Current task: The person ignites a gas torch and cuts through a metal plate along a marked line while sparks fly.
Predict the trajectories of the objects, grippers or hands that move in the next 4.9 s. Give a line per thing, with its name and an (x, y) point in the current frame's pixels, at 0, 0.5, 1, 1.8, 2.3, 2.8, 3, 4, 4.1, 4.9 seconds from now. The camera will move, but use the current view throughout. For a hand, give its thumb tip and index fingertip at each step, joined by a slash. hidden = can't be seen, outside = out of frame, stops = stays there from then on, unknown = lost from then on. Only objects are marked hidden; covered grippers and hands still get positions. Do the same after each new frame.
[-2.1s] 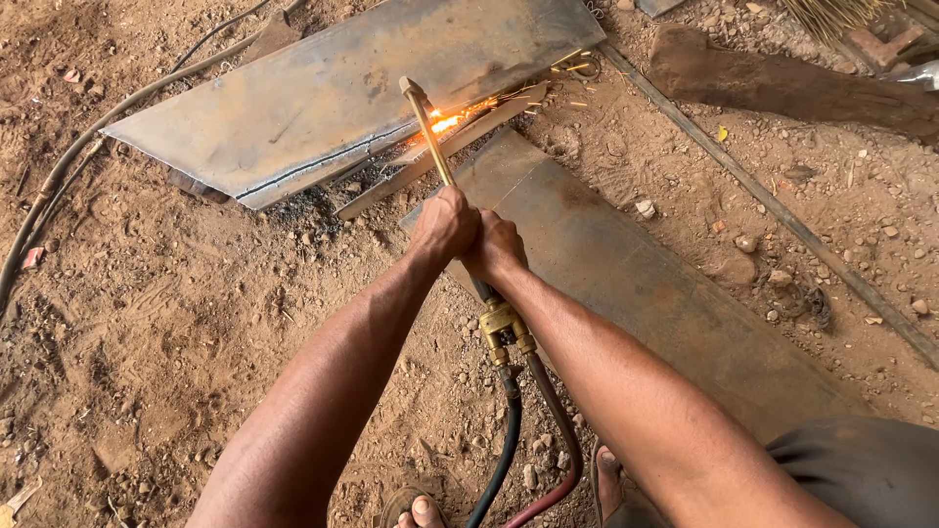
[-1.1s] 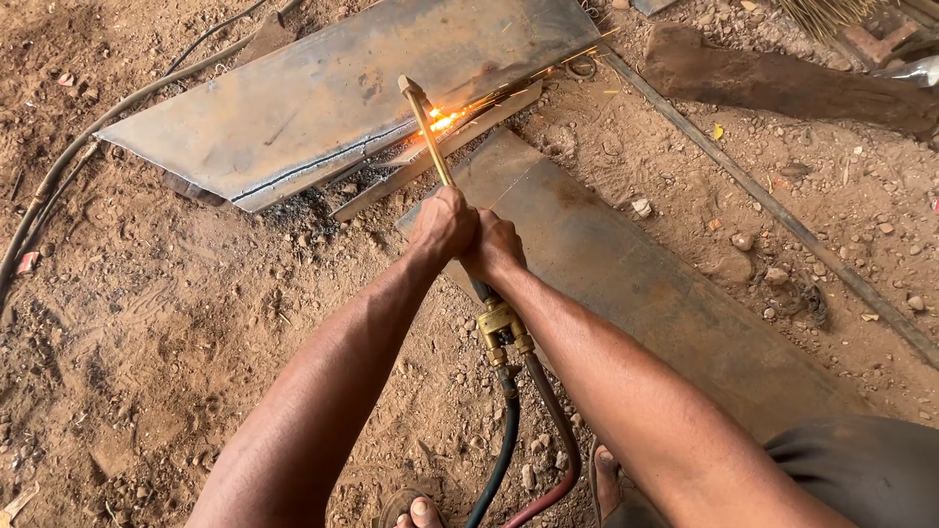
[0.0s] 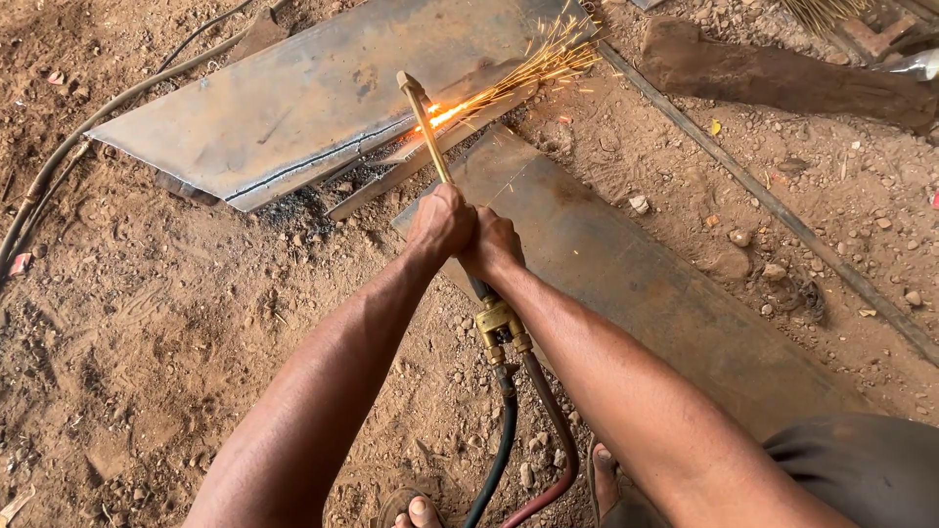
brass gas cutting torch with hoses: (442, 169) (442, 169) (445, 170) (448, 168) (451, 168) (452, 168) (454, 169) (459, 161) (459, 165) (477, 176)
left hand: (459, 200)/(453, 208) (459, 201)/(454, 209) (459, 199)/(457, 209) (462, 198)/(459, 208) (462, 197)/(460, 207) (465, 198)/(463, 207) (466, 197)/(463, 206) (478, 183)/(478, 192) (477, 183)/(475, 197) (507, 204)/(500, 217)
right hand: (461, 234)/(468, 236) (463, 234)/(470, 235) (462, 235)/(469, 234) (464, 234)/(472, 232) (467, 233)/(474, 233) (470, 234)/(476, 232) (471, 236)/(479, 234) (478, 225)/(485, 205) (485, 215)/(488, 207) (508, 251)/(524, 232)

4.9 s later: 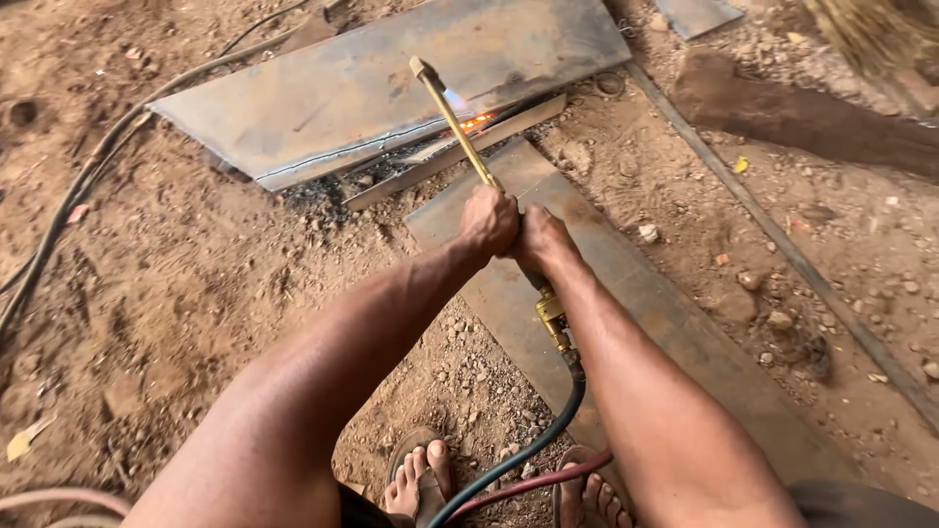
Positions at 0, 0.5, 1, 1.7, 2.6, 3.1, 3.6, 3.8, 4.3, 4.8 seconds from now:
left hand: (510, 202)/(502, 214) (506, 225)/(496, 223) (509, 224)/(498, 227) (506, 221)/(495, 228) (509, 220)/(496, 229) (509, 221)/(496, 229) (514, 212)/(506, 230) (510, 204)/(506, 216) stops

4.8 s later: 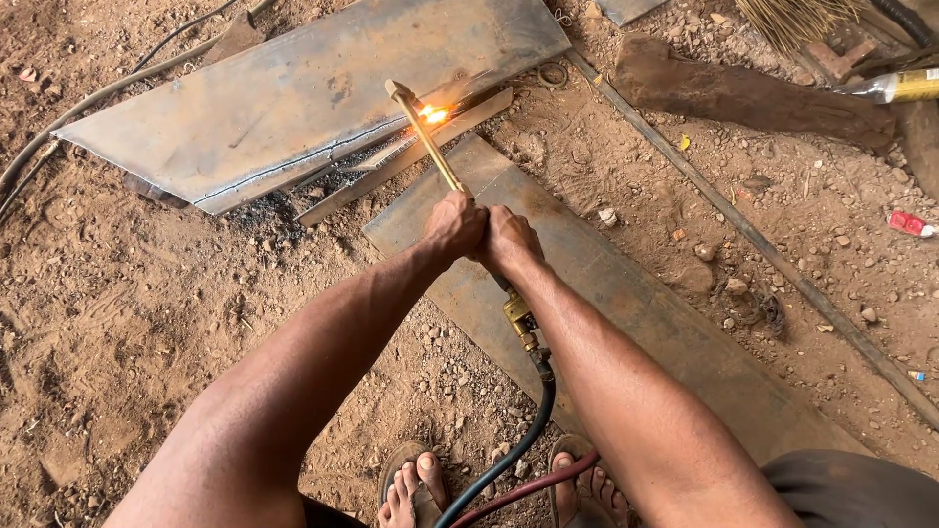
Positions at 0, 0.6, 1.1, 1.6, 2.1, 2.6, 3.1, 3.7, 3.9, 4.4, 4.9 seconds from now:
right hand: (474, 244)/(489, 242) (477, 243)/(490, 238) (477, 243)/(490, 237) (479, 241)/(491, 237) (479, 242)/(491, 237) (480, 242)/(494, 232) (483, 240)/(494, 237) (483, 241)/(499, 230) (483, 241)/(498, 233) (483, 241)/(501, 228) (489, 239)/(504, 227)

